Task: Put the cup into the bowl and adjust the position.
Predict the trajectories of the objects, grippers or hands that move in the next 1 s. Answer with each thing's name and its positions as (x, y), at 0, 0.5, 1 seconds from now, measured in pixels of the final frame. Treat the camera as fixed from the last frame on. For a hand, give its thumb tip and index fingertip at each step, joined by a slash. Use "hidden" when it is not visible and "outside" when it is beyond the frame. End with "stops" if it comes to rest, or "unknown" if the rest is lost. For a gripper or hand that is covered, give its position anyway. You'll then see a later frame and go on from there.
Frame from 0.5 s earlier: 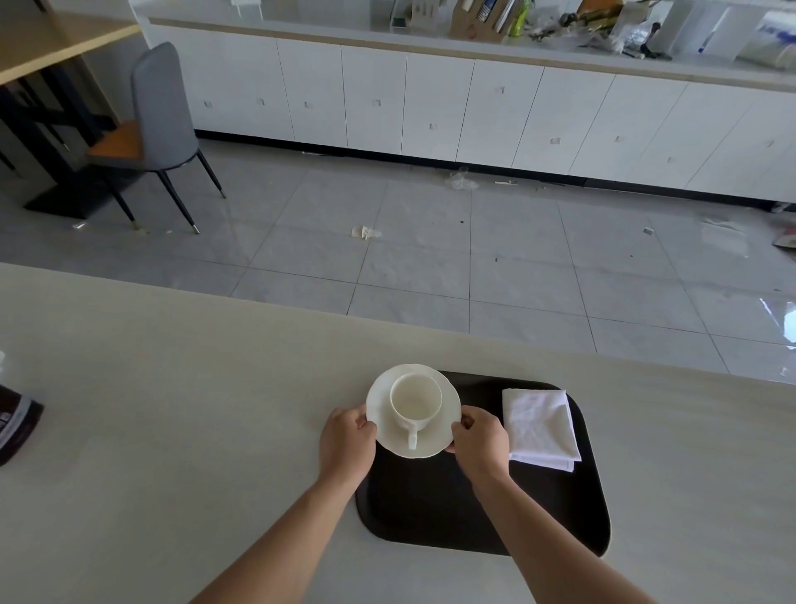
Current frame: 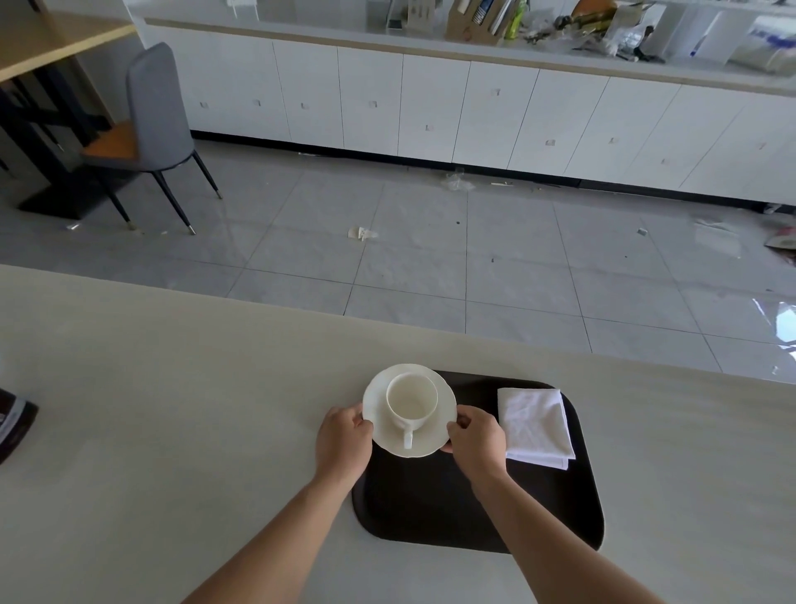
left hand: (359, 427)/(357, 435) (358, 428)/(358, 437) (362, 420)/(362, 403)
right hand: (456, 428)/(445, 417) (456, 426)/(449, 419) (464, 417)/(464, 404)

